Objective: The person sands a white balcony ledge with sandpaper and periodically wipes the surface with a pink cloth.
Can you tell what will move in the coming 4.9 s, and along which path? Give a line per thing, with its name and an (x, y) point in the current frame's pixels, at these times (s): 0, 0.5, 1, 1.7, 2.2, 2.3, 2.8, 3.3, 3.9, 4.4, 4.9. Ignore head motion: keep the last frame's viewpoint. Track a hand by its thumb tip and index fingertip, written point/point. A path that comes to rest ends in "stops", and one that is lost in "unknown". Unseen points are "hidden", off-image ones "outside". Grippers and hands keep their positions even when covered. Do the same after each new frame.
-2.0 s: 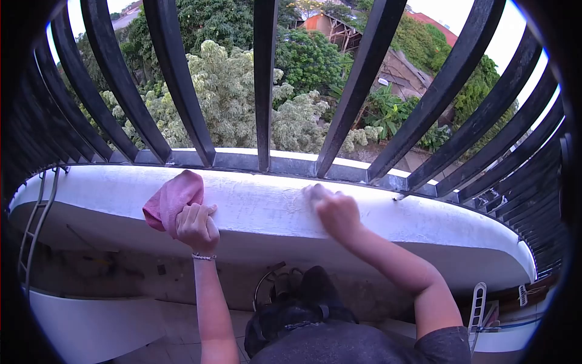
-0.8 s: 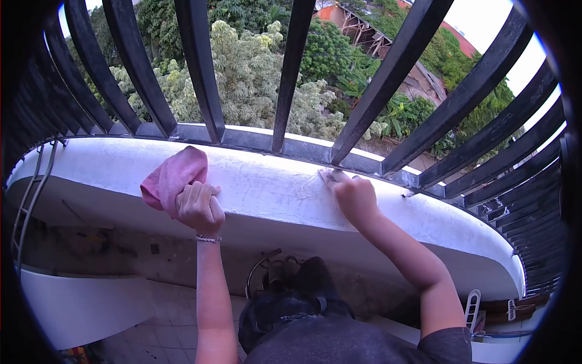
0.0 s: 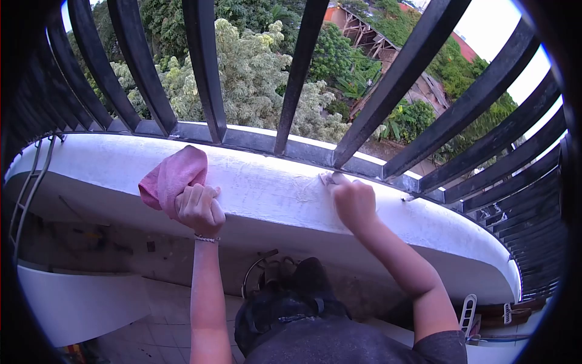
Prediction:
pink cloth: (173, 177) (173, 178) (177, 181) (180, 189) stops
folded gray sandpaper: (328, 179) (366, 207) (386, 243) (384, 237) (395, 219) (395, 213) (384, 212) (389, 208) (383, 216) (389, 208) (388, 207)
left hand: (210, 196)/(215, 194) (207, 196)/(213, 193) (216, 209)/(221, 195) (308, 242)/(328, 229) (363, 241)/(383, 203) (363, 240)/(381, 206) (361, 233)/(359, 229) (361, 236)/(354, 230) (361, 238)/(354, 229) (359, 236)/(355, 230) (358, 234)/(355, 229)
right hand: (334, 190)/(331, 189) (361, 218)/(357, 195) (377, 253)/(390, 228) (375, 253)/(378, 231) (398, 230)/(389, 214) (398, 224)/(388, 210) (391, 221)/(378, 210) (395, 214)/(382, 204) (392, 218)/(378, 211) (396, 211)/(381, 207) (393, 213)/(382, 204)

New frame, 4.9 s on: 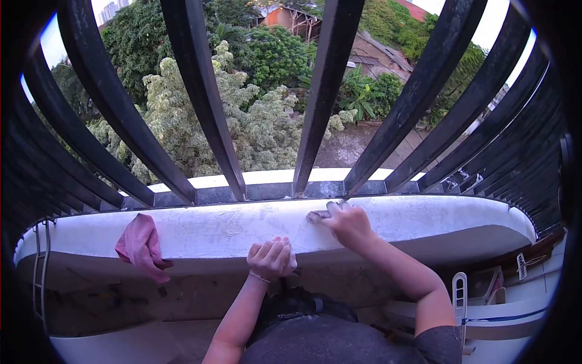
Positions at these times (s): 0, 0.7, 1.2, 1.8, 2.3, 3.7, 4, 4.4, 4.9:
folded gray sandpaper: (318, 217) (317, 219) (316, 214) (344, 207) (369, 211) (323, 222) (314, 227) (315, 227) (320, 221)
left hand: (290, 251)/(287, 246) (287, 249)/(286, 249) (287, 248)/(285, 248) (308, 240)/(292, 210) (341, 251)/(337, 214) (310, 248)/(303, 228) (302, 246)/(297, 230) (306, 248)/(301, 227) (320, 251)/(304, 221)
right hand: (325, 220)/(311, 215) (322, 223)/(310, 220) (320, 221)/(310, 219) (338, 213)/(332, 201) (358, 214)/(363, 201) (320, 234)/(317, 223) (317, 235)/(312, 231) (319, 234)/(315, 232) (320, 229)/(313, 224)

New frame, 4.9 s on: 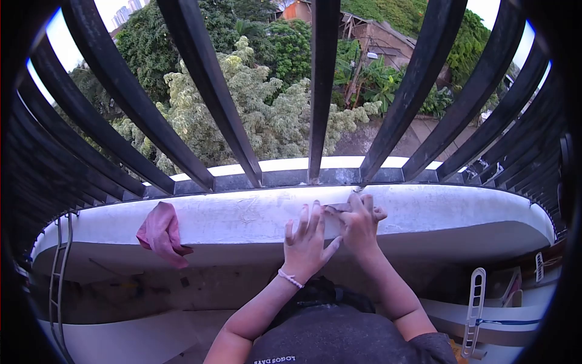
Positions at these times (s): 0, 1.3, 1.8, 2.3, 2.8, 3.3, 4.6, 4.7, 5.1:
folded gray sandpaper: (336, 209) (347, 196) (341, 211) (335, 221) (333, 213) (332, 206) (323, 232) (328, 235) (331, 237)
left hand: (336, 239)/(320, 208) (335, 239)/(324, 207) (322, 254)/(319, 223) (298, 250)/(305, 234) (301, 257)/(301, 233) (300, 263)/(302, 239) (297, 261)/(299, 242) (294, 263)/(296, 243) (265, 245)/(267, 236)
right hand: (337, 217)/(329, 212) (336, 208)/(335, 189) (333, 219)/(330, 210) (334, 223)/(330, 218) (331, 220)/(325, 219) (326, 214)/(329, 213) (323, 241)/(317, 233) (325, 241)/(320, 235) (326, 242)/(324, 235)

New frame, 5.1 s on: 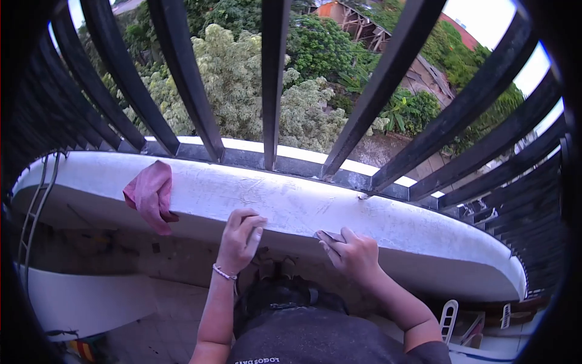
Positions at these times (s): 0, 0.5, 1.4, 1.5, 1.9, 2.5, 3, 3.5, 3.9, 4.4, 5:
folded gray sandpaper: (329, 238) (323, 237) (294, 230) (283, 228) (281, 229) (294, 231) (289, 232) (257, 225) (252, 224) (224, 222) (232, 231)
left hand: (262, 230)/(265, 222) (258, 226)/(260, 222) (218, 208)/(218, 196) (217, 208)/(217, 196) (219, 209)/(217, 197) (221, 211)/(217, 196) (216, 210)/(216, 197) (211, 208)/(217, 195) (209, 209)/(215, 198) (163, 205)/(190, 195) (167, 203)/(192, 196)
right hand: (324, 241)/(323, 234) (318, 245)/(316, 237) (290, 238)/(292, 234) (282, 236)/(274, 228) (281, 232)/(282, 228) (298, 237)/(292, 230) (293, 235)/(296, 233) (266, 234)/(256, 224) (256, 230)/(256, 224) (234, 230)/(228, 222) (239, 235)/(229, 228)

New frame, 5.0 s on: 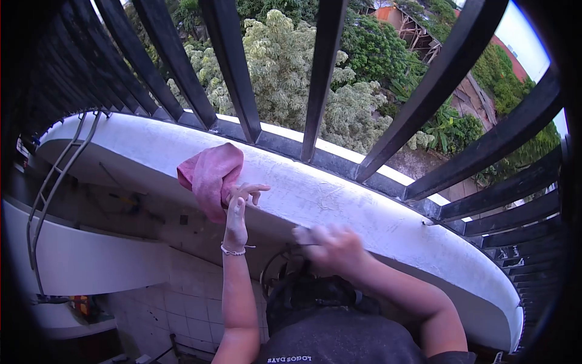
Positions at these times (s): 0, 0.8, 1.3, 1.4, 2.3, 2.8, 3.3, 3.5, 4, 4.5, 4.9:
pink cloth: (211, 177) (211, 177) (211, 177) (211, 177) (211, 177) (211, 177) (211, 177) (215, 170) (260, 185) (327, 207) (388, 239)
folded gray sandpaper: (305, 236) (351, 240) (348, 239) (331, 235) (351, 243) (371, 268) (397, 271) (405, 276) (397, 270) (424, 297) (434, 321)
left hand: (240, 195)/(266, 191) (273, 201)/(277, 194) (274, 205)/(277, 194) (273, 204)/(277, 194) (278, 217)/(275, 198) (273, 210)/(270, 194) (295, 192)/(290, 167) (227, 169)/(218, 150) (294, 179)/(290, 162) (362, 203)/(353, 184) (414, 249)/(416, 225)
right hand: (311, 242)/(302, 232) (354, 247)/(343, 236) (356, 246)/(349, 235) (344, 245)/(337, 231) (351, 251)/(346, 240) (376, 271)/(376, 262) (383, 274)/(392, 260) (392, 278)/(403, 264) (386, 275)/(395, 261) (413, 299)/(425, 288) (422, 321)/(436, 312)

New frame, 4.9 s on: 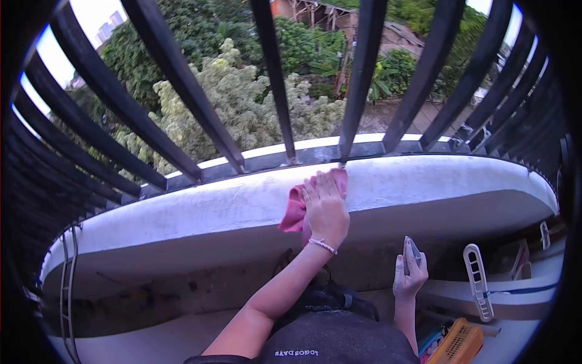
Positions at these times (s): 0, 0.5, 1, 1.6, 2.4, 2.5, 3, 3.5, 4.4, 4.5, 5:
pink cloth: (307, 202) (343, 223) (278, 214) (302, 213) (360, 196) (368, 197) (399, 199) (370, 197) (320, 196) (297, 201) (238, 199)
folded gray sandpaper: (414, 249) (432, 259) (417, 253) (418, 263) (393, 243) (396, 245) (418, 290) (422, 272) (383, 244) (378, 244) (389, 244)
left hand: (342, 196)/(329, 175) (341, 201)/(344, 184) (276, 199)/(266, 181) (322, 202)/(324, 188) (376, 210)/(388, 185) (385, 197)/(395, 174) (407, 195)/(415, 175) (377, 191)/(386, 171) (322, 193)/(317, 169) (286, 193)/(283, 178) (241, 190)/(237, 189)
right hand: (402, 256)/(409, 240) (421, 263)/(429, 249) (406, 259)/(414, 244) (407, 268)/(415, 254) (382, 249)/(386, 233) (384, 252)/(390, 236) (406, 292)/(418, 280) (410, 276)/(421, 262) (375, 253)/(377, 236) (371, 253)/(371, 237) (382, 253)/(384, 237)

